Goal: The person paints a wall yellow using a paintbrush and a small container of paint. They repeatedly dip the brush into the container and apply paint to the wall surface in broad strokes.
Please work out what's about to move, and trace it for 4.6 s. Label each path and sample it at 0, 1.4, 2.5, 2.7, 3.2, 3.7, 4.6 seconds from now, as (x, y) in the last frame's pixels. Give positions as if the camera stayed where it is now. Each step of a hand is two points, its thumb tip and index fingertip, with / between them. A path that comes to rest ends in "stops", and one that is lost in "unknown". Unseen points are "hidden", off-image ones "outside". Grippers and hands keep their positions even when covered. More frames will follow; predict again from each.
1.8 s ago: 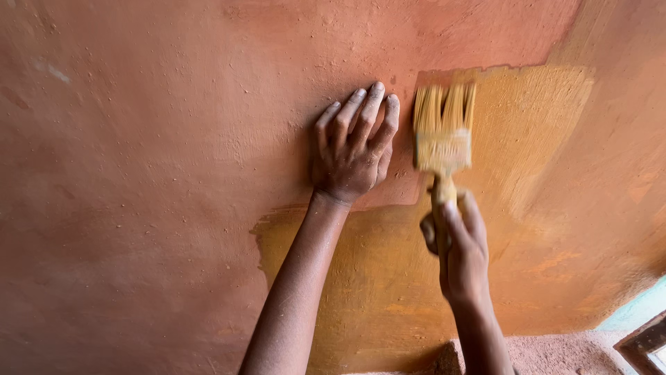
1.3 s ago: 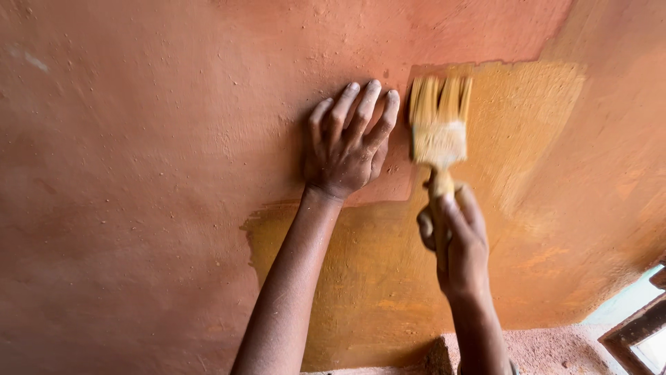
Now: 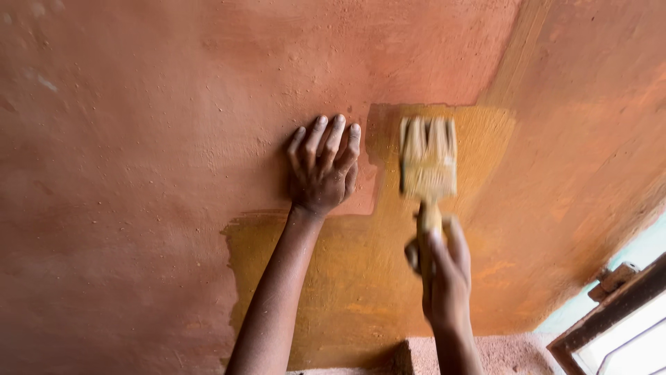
wooden-handled paintbrush: (429, 195) (409, 220) (397, 278) (405, 251) (413, 184) (401, 255) (406, 258)
right hand: (433, 232)/(418, 219) (423, 234)/(407, 232) (407, 296)/(398, 287) (410, 270)/(401, 264) (419, 211)/(414, 194) (408, 275)/(399, 262) (415, 276)/(404, 269)

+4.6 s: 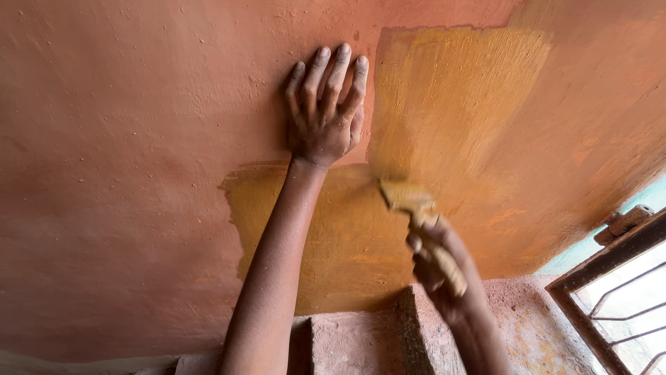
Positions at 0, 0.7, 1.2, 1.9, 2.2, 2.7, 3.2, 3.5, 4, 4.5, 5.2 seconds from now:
wooden-handled paintbrush: (419, 209) (407, 218) (446, 101) (430, 121) (462, 143) (484, 131) (456, 102) (448, 156) (436, 131) (424, 102) (418, 173)
left hand: (353, 94)/(362, 59) (352, 91)/(362, 54) (356, 91)/(361, 54) (357, 93)/(359, 55) (358, 91)/(363, 55) (353, 89)/(358, 51) (350, 91)/(356, 49) (352, 92)/(356, 49) (351, 93)/(357, 51) (351, 95)/(355, 54) (352, 86)/(356, 45)
right hand: (429, 227)/(416, 221) (416, 237)/(406, 227) (459, 139)/(444, 125) (439, 154)/(431, 143) (476, 185)/(464, 174) (479, 165)/(476, 153) (454, 147)/(449, 135) (457, 192)/(451, 180) (437, 172)/(436, 162) (422, 151)/(424, 138) (426, 196)/(424, 179)

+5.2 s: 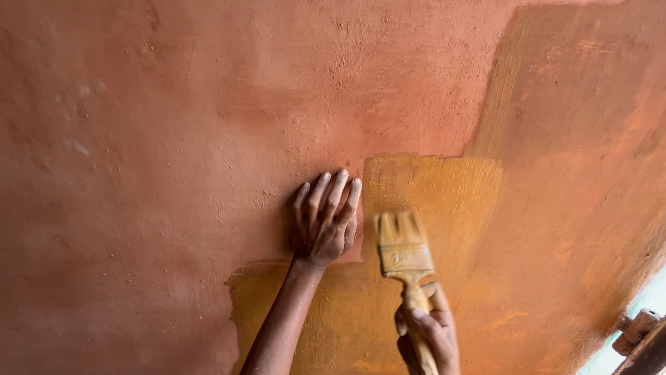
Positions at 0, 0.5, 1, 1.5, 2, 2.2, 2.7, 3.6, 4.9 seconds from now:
wooden-handled paintbrush: (409, 276) (434, 279) (444, 275) (426, 258) (409, 295) (414, 238) (386, 354) (448, 228) (434, 289)
right hand: (417, 298)/(416, 282) (437, 304)/(438, 298) (450, 306)/(447, 293) (430, 290)/(427, 277) (416, 324)/(414, 314) (416, 278)/(417, 266) outside/(393, 368) (479, 274)/(476, 238) (463, 331)/(449, 290)

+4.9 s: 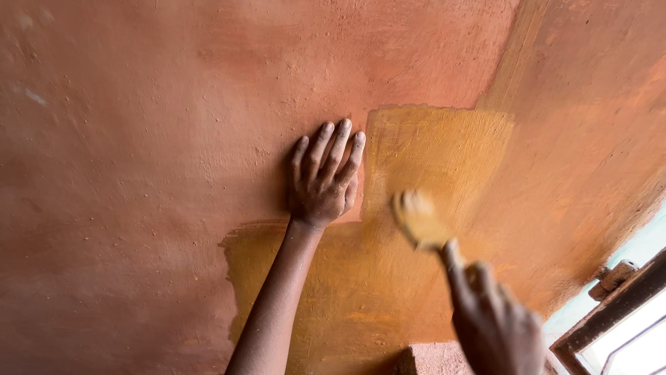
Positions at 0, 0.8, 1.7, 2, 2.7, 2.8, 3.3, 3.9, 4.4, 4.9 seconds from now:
wooden-handled paintbrush: (435, 240) (444, 172) (449, 160) (406, 272) (413, 202) (398, 248) (480, 173) (411, 276) (426, 169) (405, 237)
right hand: (463, 280)/(451, 241) (466, 214)/(463, 178) (476, 208)/(468, 169) (438, 303)/(424, 271) (444, 253)/(421, 210) (428, 292)/(412, 251) (495, 220)/(500, 175) (442, 307)/(431, 279) (446, 217)/(444, 182) (445, 273)/(417, 235)

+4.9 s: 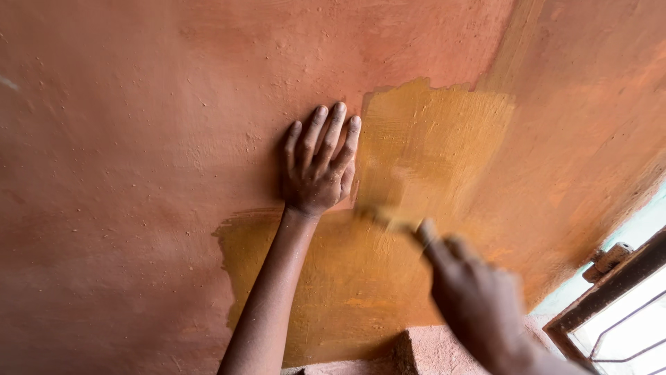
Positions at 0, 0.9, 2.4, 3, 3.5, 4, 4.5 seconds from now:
wooden-handled paintbrush: (404, 226) (431, 189) (379, 326) (393, 264) (367, 352) (413, 253) (396, 308)
left hand: (349, 151)/(356, 118) (347, 151)/(352, 119) (340, 229)/(337, 198) (329, 290)/(323, 266) (340, 292)/(337, 266) (354, 279)/(350, 251) (364, 273)/(363, 244)
right hand: (445, 262)/(416, 223) (464, 237)/(446, 197) (395, 360)/(395, 343) (406, 305)/(386, 282) (371, 365)/(363, 360) (421, 289)/(404, 267) (404, 333)/(394, 322)

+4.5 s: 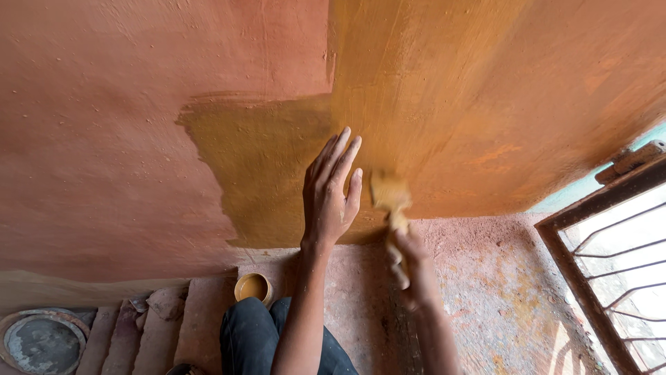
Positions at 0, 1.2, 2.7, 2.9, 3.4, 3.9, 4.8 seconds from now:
wooden-handled paintbrush: (393, 208) (390, 134) (422, 105) (393, 88) (365, 196) (391, 78) (404, 164)
left hand: (356, 170)/(355, 138) (334, 89)/(317, 37) (338, 144)/(322, 48) (336, 143)/(324, 50) (331, 142)/(319, 44) (331, 142)/(319, 48) (370, 185)/(344, 131)
right hand: (398, 232)/(390, 221) (392, 171)/(382, 151) (430, 167)/(406, 130) (393, 130)/(381, 106) (367, 218)/(358, 209) (386, 123)/(379, 95) (405, 194)/(397, 179)

